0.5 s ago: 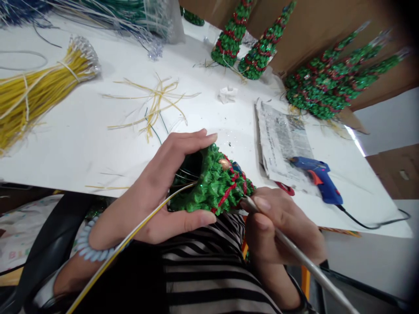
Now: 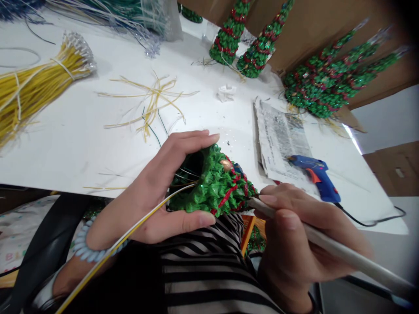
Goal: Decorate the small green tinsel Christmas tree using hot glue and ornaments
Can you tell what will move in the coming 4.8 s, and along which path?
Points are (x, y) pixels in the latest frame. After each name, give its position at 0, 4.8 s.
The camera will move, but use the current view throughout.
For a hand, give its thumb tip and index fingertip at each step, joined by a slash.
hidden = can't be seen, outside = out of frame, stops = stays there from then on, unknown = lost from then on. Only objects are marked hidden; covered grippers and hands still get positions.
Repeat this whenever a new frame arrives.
small green Christmas tree with red garland: (215, 183) (223, 179)
white-handled poking tool: (322, 242) (355, 180)
left hand: (216, 226)/(229, 142) (217, 198)/(238, 153)
right hand: (272, 206)/(255, 211) (295, 156)/(271, 191)

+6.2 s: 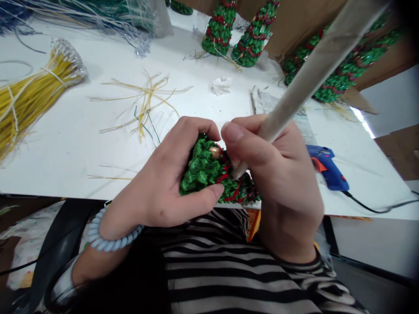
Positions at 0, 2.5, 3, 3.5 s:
white-handled poking tool: (302, 89) hidden (338, 229) (293, 251)

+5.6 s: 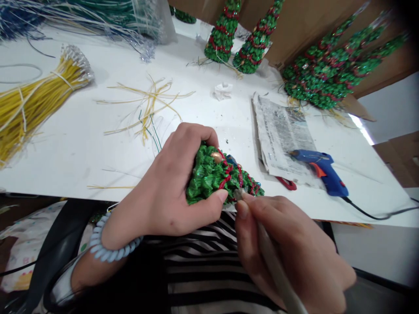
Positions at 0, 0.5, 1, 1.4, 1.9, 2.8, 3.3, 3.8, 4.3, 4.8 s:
small green Christmas tree with red garland: (220, 177) (221, 177) (222, 177) (221, 177) (213, 171) (208, 168) (208, 168) (217, 174) (253, 191) (253, 191)
white-handled poking tool: (270, 255) (277, 256) (286, 256) (293, 257) (329, 243) (250, 151) (267, 152) stops
left hand: (218, 188)/(222, 153) (218, 191)/(223, 156) (218, 191)/(223, 154) (220, 194)/(232, 141) (226, 188)/(242, 193) (128, 123)/(121, 122) (56, 63)/(58, 81) unknown

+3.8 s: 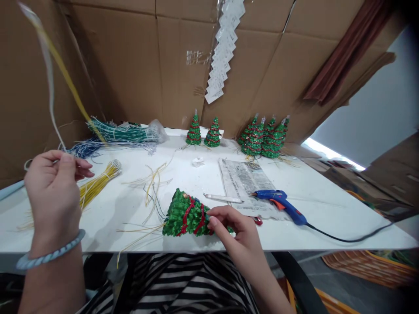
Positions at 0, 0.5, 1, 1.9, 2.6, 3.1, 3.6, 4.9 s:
yellow and white LED wire: (58, 74) (144, 155) (244, 248) (249, 254) (226, 268) (242, 257) (245, 239) (195, 216)
left hand: (73, 159)/(70, 158) (142, 200)/(140, 210) (179, 250)/(186, 252) (162, 211)/(164, 216) (175, 216)/(168, 203) (182, 214)/(180, 192) (184, 213)/(184, 186) (178, 211)/(184, 208)
right hand: (210, 216)/(205, 218) (193, 252)/(189, 205) (202, 245)/(203, 242) (201, 218)/(195, 221) (198, 223)/(192, 226) (194, 215)/(199, 226) (192, 214)/(194, 219) (200, 220)/(190, 222)

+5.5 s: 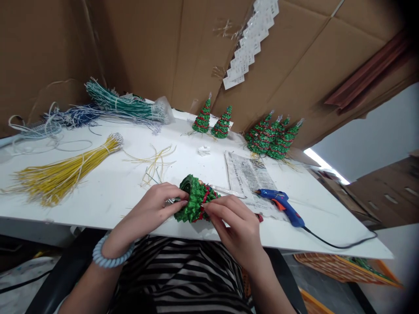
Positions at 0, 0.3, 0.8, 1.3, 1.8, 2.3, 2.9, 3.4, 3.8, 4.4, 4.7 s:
small green Christmas tree with red garland: (198, 200) (198, 200) (198, 200) (198, 199) (210, 199) stops
blue hot glue gun: (280, 201) (280, 201) (280, 201) (280, 201) (273, 197) (277, 197) (293, 194) (313, 193) (302, 236) (268, 242) (266, 242)
left hand: (187, 201)/(188, 206) (186, 201)/(187, 209) (189, 202)/(189, 210) (189, 201)/(189, 209) (193, 201)/(193, 209) stops
right hand: (211, 211)/(201, 211) (207, 208)/(199, 206) (210, 209)/(203, 211) (208, 207)/(203, 209) (262, 196)/(265, 190) (275, 201)/(285, 203) (290, 198)/(299, 204) (300, 197)/(309, 202) (271, 214)/(289, 221) (254, 215)/(263, 230) (257, 214)/(261, 230)

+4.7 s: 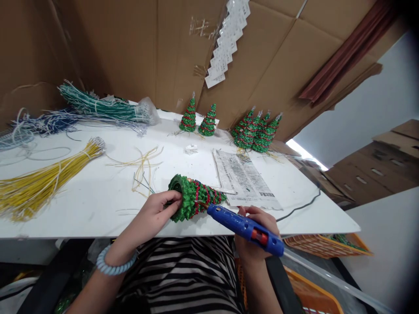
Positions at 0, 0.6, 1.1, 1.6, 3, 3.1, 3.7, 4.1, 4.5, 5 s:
blue hot glue gun: (247, 230) (246, 230) (246, 232) (266, 199) (276, 190) stops
left hand: (181, 202)/(180, 211) (180, 203)/(180, 211) (181, 202)/(181, 210) (182, 202)/(181, 209) (184, 200)/(180, 207) (184, 201)/(179, 208) (185, 202)/(178, 209) (186, 202)/(182, 207) (188, 201)/(181, 208) (187, 201)/(187, 204)
right hand: (240, 206)/(244, 220) (238, 206)/(243, 220) (240, 208)/(244, 221) (255, 196)/(265, 200) (198, 211)/(202, 190) (198, 211)/(202, 191) (198, 211)/(202, 192) (198, 210)/(199, 195) (198, 211)/(196, 197) (197, 211)/(195, 198)

